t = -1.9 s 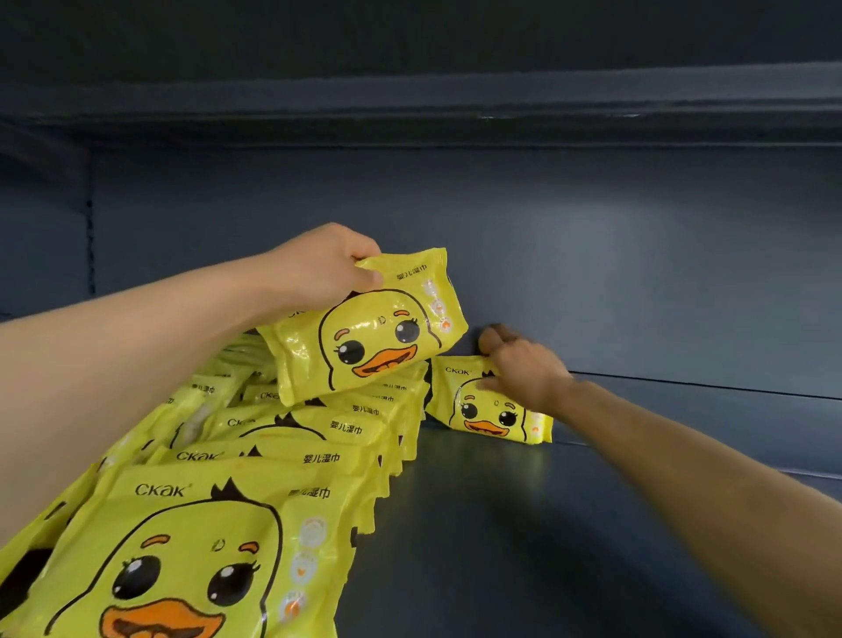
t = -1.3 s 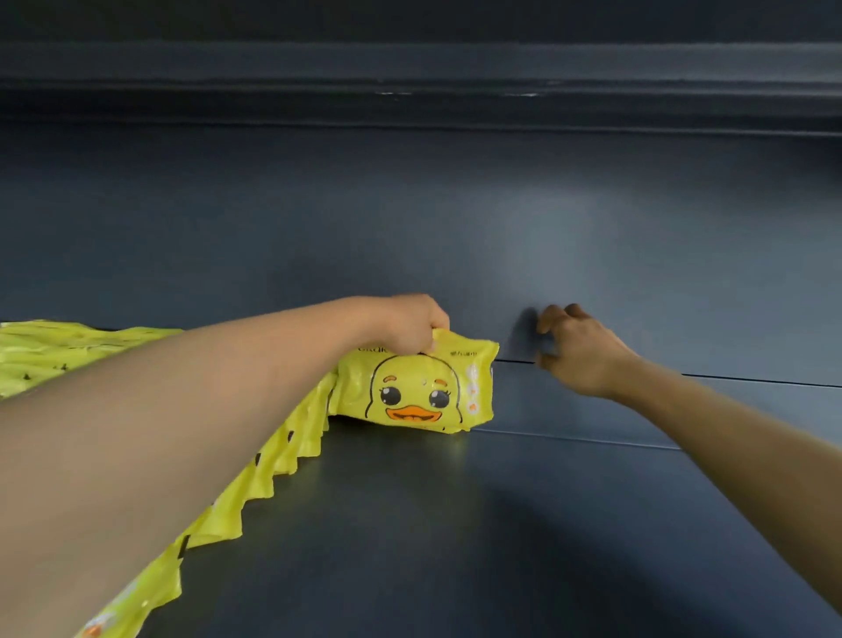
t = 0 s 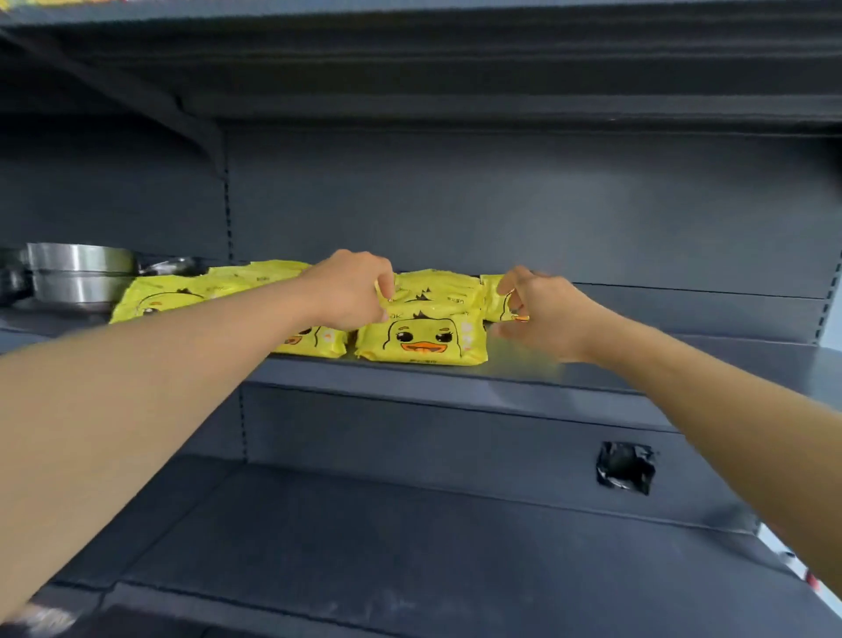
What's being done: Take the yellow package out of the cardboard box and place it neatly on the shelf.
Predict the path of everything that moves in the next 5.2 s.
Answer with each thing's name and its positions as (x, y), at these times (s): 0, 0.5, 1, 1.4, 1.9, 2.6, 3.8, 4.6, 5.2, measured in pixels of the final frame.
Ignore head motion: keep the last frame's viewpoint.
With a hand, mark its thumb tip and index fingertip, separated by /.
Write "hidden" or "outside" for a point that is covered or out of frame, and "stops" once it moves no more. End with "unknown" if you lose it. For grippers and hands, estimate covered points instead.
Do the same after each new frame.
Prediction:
yellow duck wipes pack: hidden hidden outside outside outside outside outside (292, 491) (544, 298)
yellow duck wipes pack: hidden hidden hidden outside outside outside outside (228, 474) (386, 287)
left hand: (385, 311)/(394, 299) (260, 539)/(267, 521) outside outside outside outside outside (215, 417)/(208, 441) (375, 236)/(384, 246)
right hand: (486, 327)/(497, 289) (359, 555)/(370, 508) outside outside outside outside outside (378, 446)/(367, 482) (593, 263)/(592, 286)

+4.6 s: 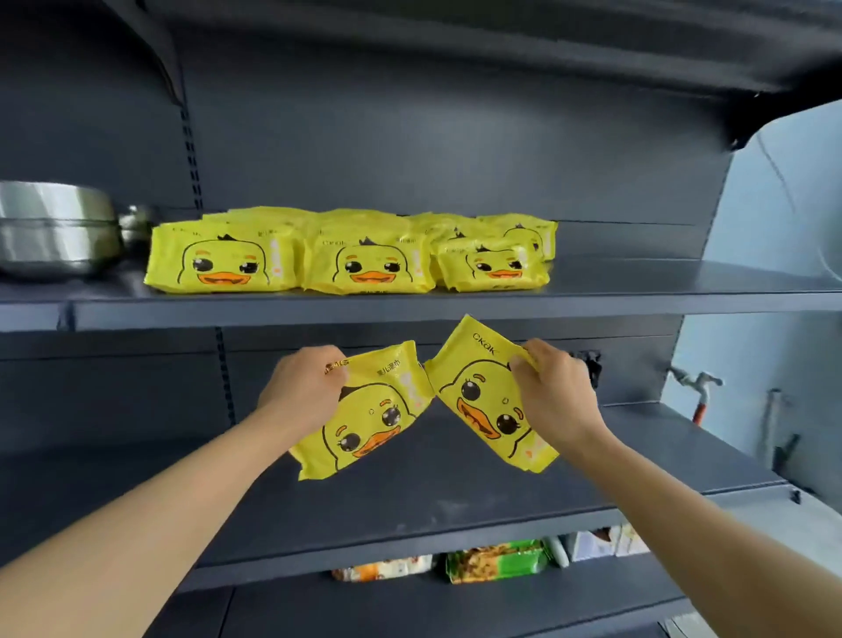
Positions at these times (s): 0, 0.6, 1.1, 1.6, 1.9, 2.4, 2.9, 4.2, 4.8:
yellow duck wipes pack: (489, 395) (625, 221) (560, 222) (560, 230) (560, 230) hidden hidden hidden hidden
yellow duck wipes pack: (364, 410) (491, 220) (487, 192) (519, 187) (546, 219) (533, 249) (546, 243) stops
left hand: (338, 360)/(348, 381) (477, 171)/(479, 181) (474, 156)/(476, 168) (510, 157)/(512, 166) (543, 195)/(551, 200) (514, 214)/(522, 214) (483, 192)/(486, 185) outside outside
right hand: (522, 354)/(530, 380) (635, 194)/(640, 212) (542, 207)/(550, 214) (541, 211)/(540, 202) (584, 215)/(582, 209) (583, 225)/(582, 211) (555, 217)/(556, 199) outside outside

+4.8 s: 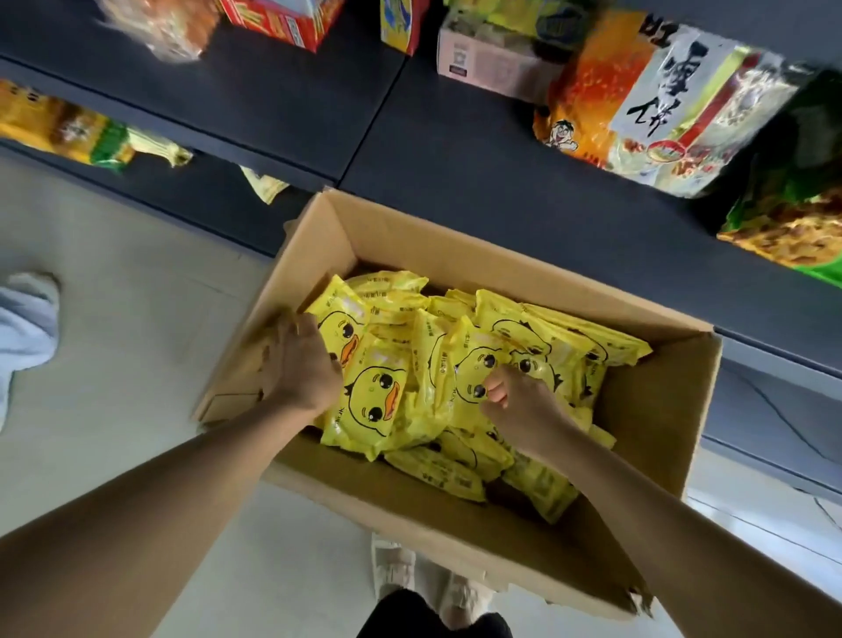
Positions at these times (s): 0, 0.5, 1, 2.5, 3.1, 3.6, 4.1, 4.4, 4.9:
yellow duck wipes pack: (335, 329) (348, 331) (318, 337) (371, 383) outside hidden hidden hidden hidden
yellow duck wipes pack: (371, 399) (371, 399) (371, 399) (473, 420) hidden hidden hidden hidden hidden
left hand: (334, 361)/(313, 324) (346, 338)/(319, 318) (306, 339)/(284, 328) (370, 343)/(346, 313) unknown
right hand: (483, 396)/(484, 378) (442, 382)/(443, 370) (386, 366)/(385, 330) (499, 401)/(493, 396) unknown

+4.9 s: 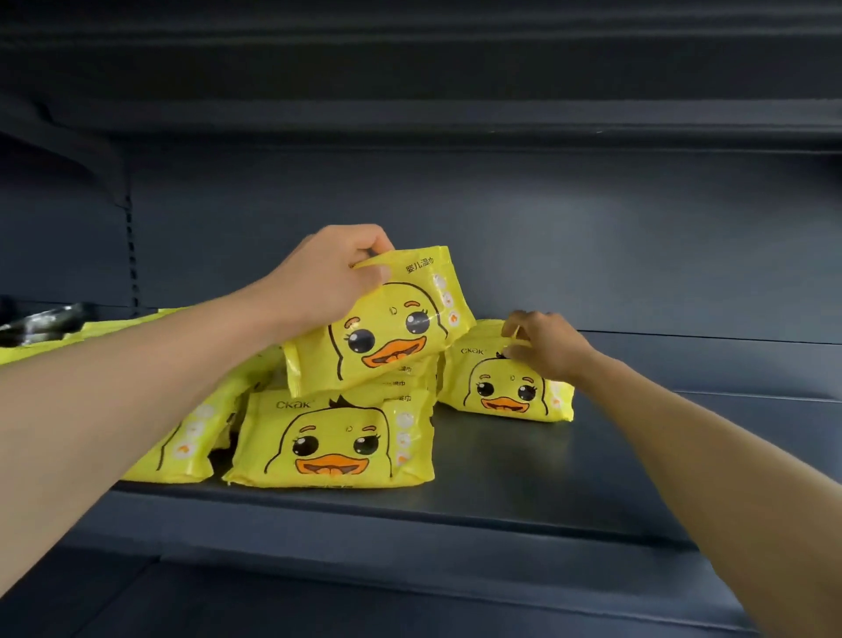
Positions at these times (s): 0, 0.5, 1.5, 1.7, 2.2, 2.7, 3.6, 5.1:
yellow duck wipes pack: (382, 322) (519, 357) (488, 403) stops
yellow duck wipes pack: (508, 379) (512, 405) hidden hidden hidden hidden hidden hidden
left hand: (392, 265)/(398, 275) (532, 322)/(540, 324) (271, 359)/(281, 338) (78, 480)/(98, 458) outside outside outside outside
right hand: (501, 348)/(502, 340) (632, 329)/(620, 315) (444, 364)/(441, 335) (214, 496)/(243, 439) outside outside outside outside

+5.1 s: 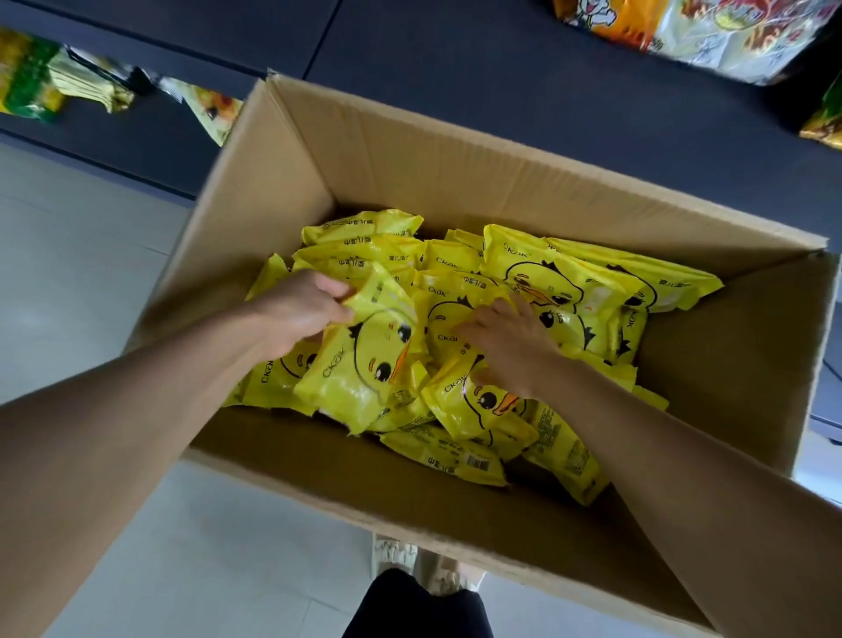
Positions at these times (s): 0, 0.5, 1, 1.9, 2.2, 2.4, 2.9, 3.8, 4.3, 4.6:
yellow duck wipes pack: (362, 349) (363, 358) (339, 273) hidden hidden hidden hidden hidden hidden hidden
yellow duck wipes pack: (476, 399) (481, 381) (661, 307) hidden hidden hidden hidden hidden hidden hidden
left hand: (353, 315)/(349, 286) (363, 308)/(348, 292) (331, 125)/(341, 179) unknown
right hand: (469, 372)/(451, 323) (477, 347)/(493, 324) (683, 173)/(673, 225) unknown

